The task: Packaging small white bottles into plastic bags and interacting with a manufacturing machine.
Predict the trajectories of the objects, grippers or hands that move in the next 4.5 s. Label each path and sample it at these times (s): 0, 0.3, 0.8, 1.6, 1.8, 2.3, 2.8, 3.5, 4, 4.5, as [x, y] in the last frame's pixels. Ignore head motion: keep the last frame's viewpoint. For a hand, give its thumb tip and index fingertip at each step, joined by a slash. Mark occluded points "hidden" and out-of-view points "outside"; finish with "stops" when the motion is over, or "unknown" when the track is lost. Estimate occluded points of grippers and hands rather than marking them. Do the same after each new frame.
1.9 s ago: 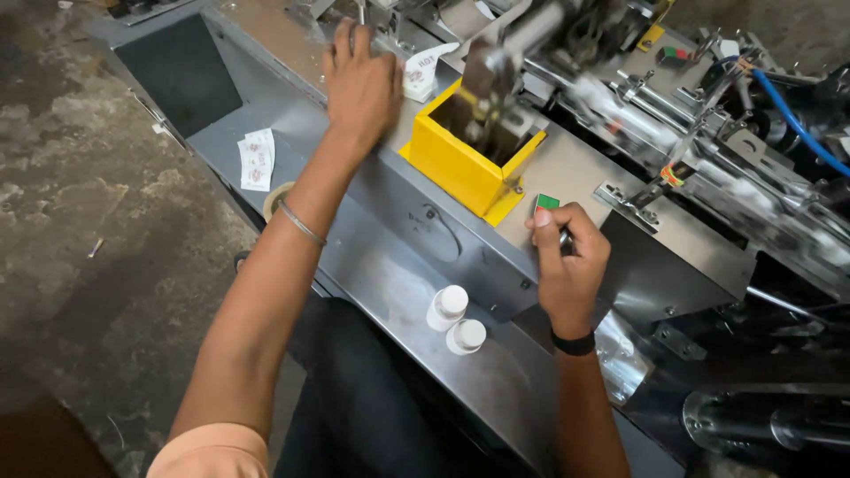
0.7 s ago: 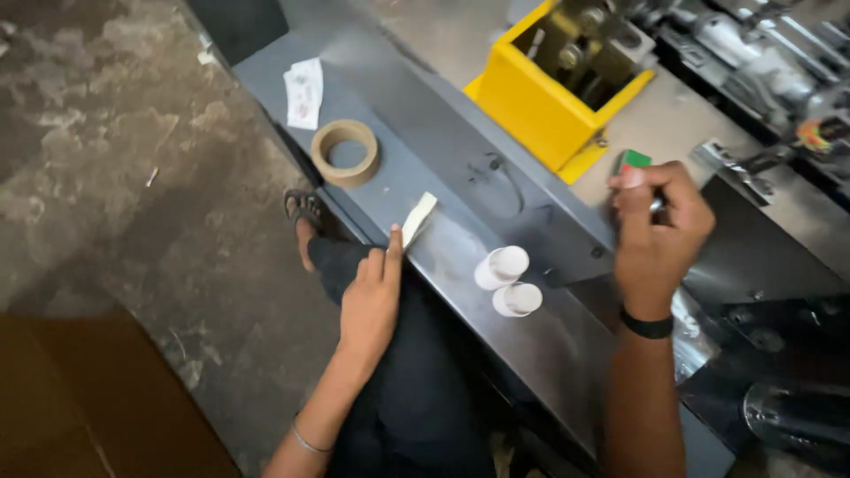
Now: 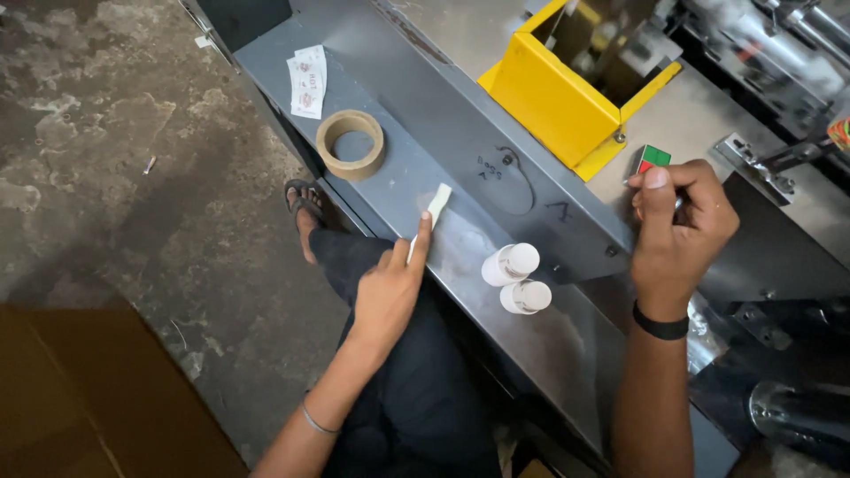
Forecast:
stack of flat white paper cup blanks: [430, 216] [435, 213] [436, 207] [434, 194] [437, 194] [433, 193] [446, 205] [451, 200] [445, 196] [486, 254]
left hand: [406, 266]/[420, 214] [408, 265]/[426, 211] [411, 247]/[410, 204] [423, 212]/[420, 191] [427, 210]/[422, 191] [420, 210]/[419, 191] [434, 215]/[437, 196] [435, 221]/[440, 194] [427, 218]/[434, 189] [466, 255]/[477, 228]
right hand: [657, 168]/[644, 192] [657, 168]/[645, 190] [657, 168]/[645, 189] [665, 166]/[638, 190] [663, 166]/[636, 191] [660, 163]/[633, 188] [660, 164]/[634, 189] [662, 169]/[636, 194] [671, 168]/[646, 192] [492, 273]/[528, 242]

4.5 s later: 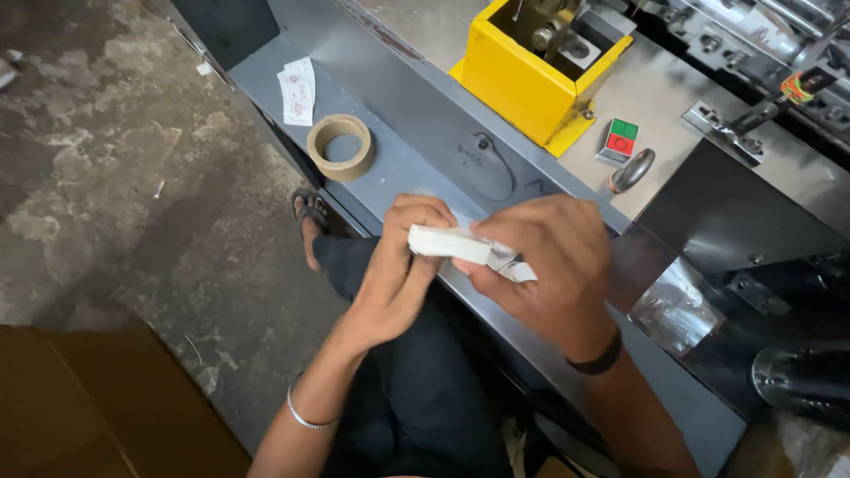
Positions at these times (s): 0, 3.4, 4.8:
left hand: [435, 248]/[439, 221] outside [487, 408]/[476, 393]
right hand: [455, 262]/[484, 228] [572, 181]/[592, 198] unknown

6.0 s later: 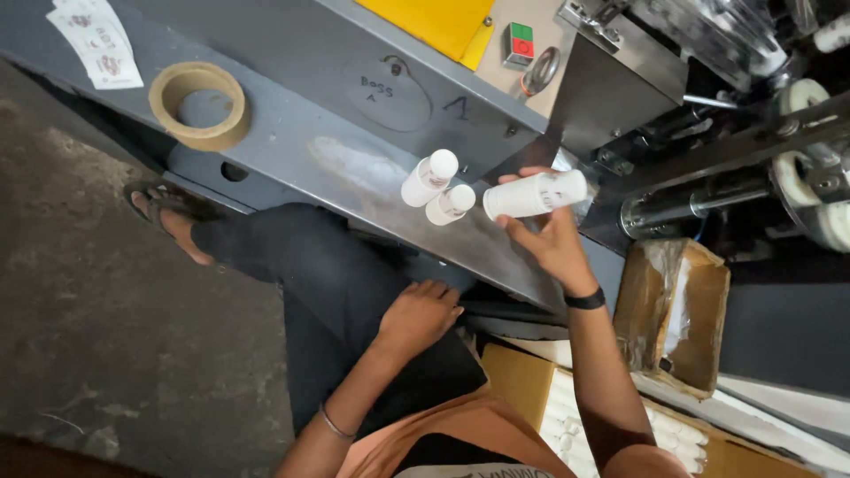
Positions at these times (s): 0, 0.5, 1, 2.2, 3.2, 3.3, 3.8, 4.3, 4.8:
stack of white paper cups: [535, 194] [477, 184] [488, 178] [525, 162] stops
clear plastic bag: hidden hidden hidden [429, 276] [394, 322] [392, 314] [358, 308] [397, 299] [442, 181]
left hand: [459, 313]/[449, 302] [459, 312]/[450, 298] [459, 311]/[450, 302] [449, 292]/[453, 286] [379, 331]/[386, 322] [359, 327]/[367, 316] [391, 333]/[370, 340] [402, 324]/[403, 327] [444, 251]/[458, 225]
right hand: [498, 222]/[518, 177] [453, 210]/[470, 170] [461, 205]/[487, 156] [437, 329]/[437, 311] [409, 283]/[407, 279] [415, 271]/[422, 265] [392, 354]/[403, 336] [410, 339]/[410, 337] [489, 208]/[487, 199]

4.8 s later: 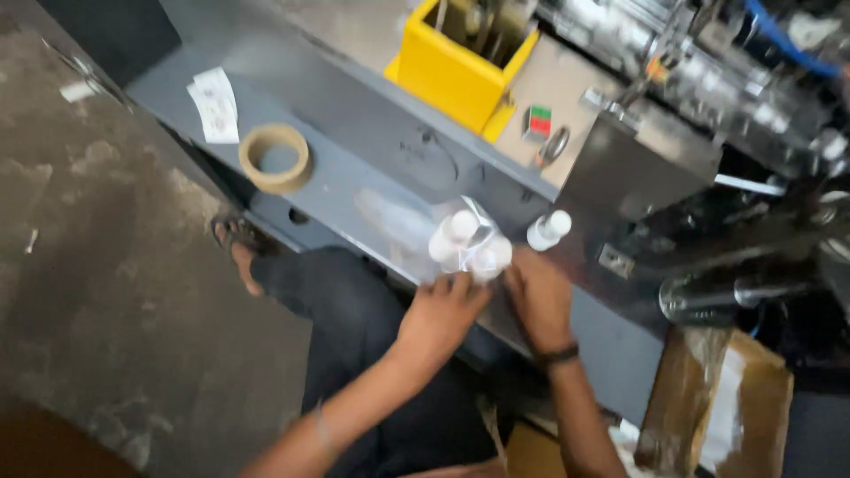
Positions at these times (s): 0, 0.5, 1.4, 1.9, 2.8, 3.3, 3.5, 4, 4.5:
stack of white paper cups: [490, 258] [475, 317] [457, 368] [437, 352] hidden hidden hidden hidden hidden
stack of white paper cups: [549, 230] [549, 230] [549, 230] [549, 230] [549, 230] [549, 230] [549, 230] [561, 240] [481, 271]
clear plastic bag: [467, 242] [455, 324] [450, 347] [430, 353] hidden hidden hidden hidden hidden
short stack of white paper cups: hidden hidden hidden hidden outside [686, 286] [542, 285] [573, 230] [486, 264]
left hand: [463, 306]/[477, 283] [443, 339]/[447, 300] [457, 362]/[458, 344] [426, 326]/[427, 320] [543, 454]/[557, 444] [498, 404]/[494, 399] [498, 411]/[493, 402] [495, 409]/[489, 402] [492, 413]/[486, 405]
right hand: [510, 271]/[509, 262] [445, 351]/[455, 338] [470, 333]/[475, 321] [421, 374]/[431, 338] outside [754, 282]/[815, 234] [533, 297]/[556, 264] [545, 246]/[571, 229] [469, 290]/[496, 256]

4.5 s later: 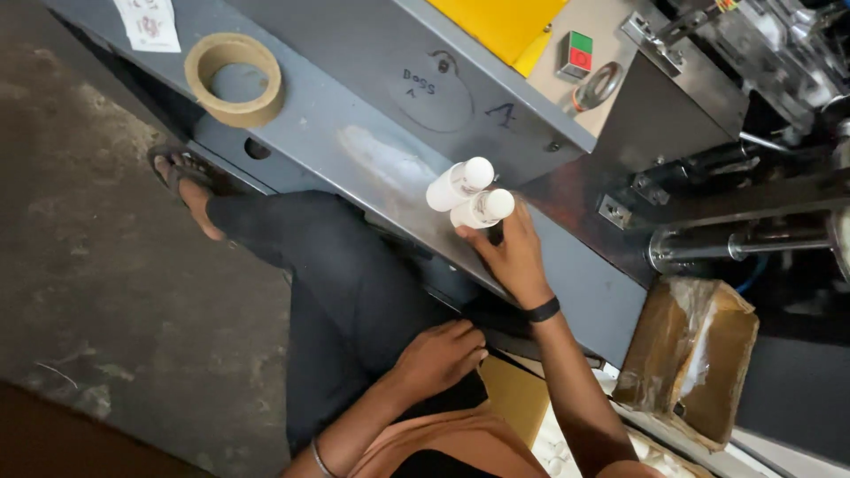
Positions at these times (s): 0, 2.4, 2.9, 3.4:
short stack of white paper cups: hidden [678, 148] [508, 202] [507, 201]
right hand: [461, 233]/[492, 194] [666, 187]/[705, 147] [492, 217]/[530, 163] [567, 230]/[605, 181]

